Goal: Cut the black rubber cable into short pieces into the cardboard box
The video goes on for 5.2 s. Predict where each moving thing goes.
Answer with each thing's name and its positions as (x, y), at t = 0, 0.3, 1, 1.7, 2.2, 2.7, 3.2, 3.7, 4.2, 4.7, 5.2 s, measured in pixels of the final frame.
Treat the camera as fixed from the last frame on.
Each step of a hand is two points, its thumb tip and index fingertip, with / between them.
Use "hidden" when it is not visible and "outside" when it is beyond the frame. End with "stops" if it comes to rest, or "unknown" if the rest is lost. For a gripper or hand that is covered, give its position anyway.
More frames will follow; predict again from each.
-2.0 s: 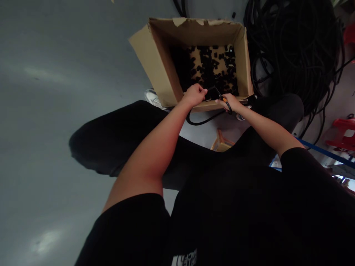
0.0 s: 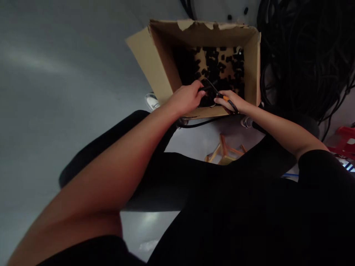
scissors with black and orange handles: (222, 97) (220, 100) (224, 98) (227, 99) (226, 102) (226, 101) (228, 99) (227, 102) (229, 101) (227, 104) (230, 98)
black rubber cable: (187, 126) (185, 130) (188, 127) (186, 125) (190, 131) (189, 129) (191, 128) (192, 125) (192, 123) (196, 124) (193, 128)
left hand: (203, 94)/(203, 90) (200, 96)/(201, 92) (204, 93)/(205, 90) (202, 91)/(204, 86) (209, 95)/(209, 97) (209, 95)/(209, 100) (208, 91)/(209, 99) (213, 98)/(213, 103) (209, 95)/(212, 101) (217, 100)/(214, 96) (212, 93)/(209, 95)
right hand: (212, 101)/(218, 103) (206, 101)/(216, 103) (211, 99)/(220, 104) (212, 103)/(224, 104) (211, 107)/(217, 105) (209, 103)/(222, 105) (213, 105)/(221, 104) (214, 108)/(224, 107) (216, 108)/(223, 106) (212, 108)/(222, 106) (212, 99)/(222, 104)

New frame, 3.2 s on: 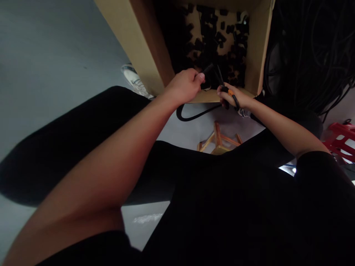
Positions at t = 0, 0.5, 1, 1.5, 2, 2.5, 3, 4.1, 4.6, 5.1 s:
scissors with black and orange handles: (226, 89) (226, 93) (228, 90) (225, 95) (229, 87) (226, 90) (227, 90) (229, 86) (241, 76) (229, 87)
black rubber cable: (183, 120) (184, 115) (184, 113) (188, 115) (185, 119) (186, 119) (186, 122) (185, 115) (186, 119) (187, 123)
left hand: (203, 76)/(204, 86) (209, 85)/(208, 91) (205, 81)/(208, 88) (213, 88)/(211, 83) (208, 79)/(204, 81) (206, 84)/(207, 82) (204, 80)/(202, 78) (215, 81)/(207, 78) (204, 74)/(202, 73) (207, 79)/(205, 81)
right hand: (209, 94)/(218, 93) (210, 98)/(221, 97) (212, 97)/(221, 95) (207, 98)/(219, 97) (208, 87)/(220, 93) (211, 96)/(218, 94) (210, 93)/(222, 96) (206, 86)/(217, 88) (222, 76)/(226, 76) (210, 88)/(222, 91)

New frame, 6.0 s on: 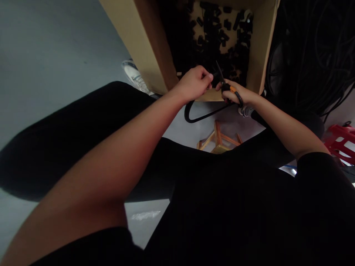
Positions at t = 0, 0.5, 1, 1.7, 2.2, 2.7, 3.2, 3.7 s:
black rubber cable: (189, 120) (190, 124) (186, 127) (182, 127) (185, 126) (183, 126) (178, 121) (180, 120)
left hand: (214, 77)/(210, 81) (213, 81)/(208, 79) (204, 72)/(202, 72) (213, 82)/(210, 80) (211, 75)/(207, 78) (208, 77)/(207, 78) (204, 72)/(204, 73) (211, 80)/(212, 81)
right hand: (216, 96)/(216, 91) (207, 89)/(220, 91) (212, 87)/(219, 89) (210, 96)/(213, 94) (211, 80)/(222, 89) (213, 90)/(218, 88) (210, 86)/(223, 89) (209, 93)/(222, 91)

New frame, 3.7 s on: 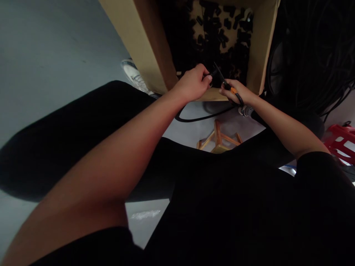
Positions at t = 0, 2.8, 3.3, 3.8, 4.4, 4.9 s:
scissors with black and orange handles: (229, 87) (239, 75) (231, 83) (231, 84) (228, 87) (228, 89)
black rubber cable: (180, 120) (182, 108) (182, 107) (182, 109) (179, 118) (180, 122)
left hand: (211, 80)/(212, 81) (211, 75)/(208, 73) (209, 72)/(207, 71) (210, 79)/(205, 74) (211, 80)/(208, 75) (213, 76)/(207, 77)
right hand: (209, 92)/(222, 90) (219, 75)/(227, 74) (216, 93)/(216, 82) (208, 86)/(222, 89) (216, 94)/(219, 91) (205, 88)/(218, 91)

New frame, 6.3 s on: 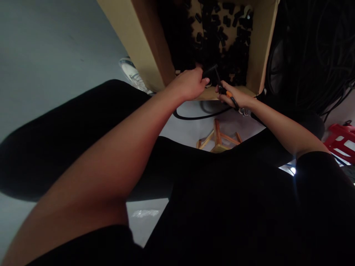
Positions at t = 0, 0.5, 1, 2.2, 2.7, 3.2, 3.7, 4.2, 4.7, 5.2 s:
scissors with black and orange handles: (224, 91) (223, 91) hidden (228, 84) (225, 89) (229, 83) (226, 86) (228, 83) (224, 90) (225, 88)
black rubber cable: (179, 117) (180, 122) hidden (175, 123) (174, 123) (176, 123) (172, 125) stops
left hand: (212, 82)/(208, 80) (215, 89)/(212, 89) unknown

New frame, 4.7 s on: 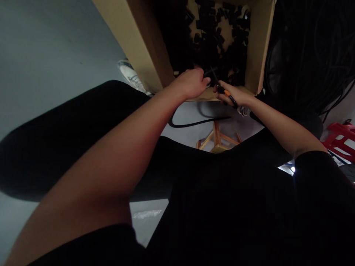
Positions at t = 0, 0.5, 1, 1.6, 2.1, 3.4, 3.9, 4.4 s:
scissors with black and orange handles: (222, 90) (223, 88) (230, 80) (228, 83) (223, 88) (230, 82) (226, 82) (227, 83)
right hand: (208, 94)/(215, 91) (205, 91)/(214, 91) (207, 79)/(219, 85) (207, 83)/(220, 86) (209, 94)/(216, 91) (208, 79)/(222, 85) (207, 83)/(218, 87) (209, 90)/(218, 88)

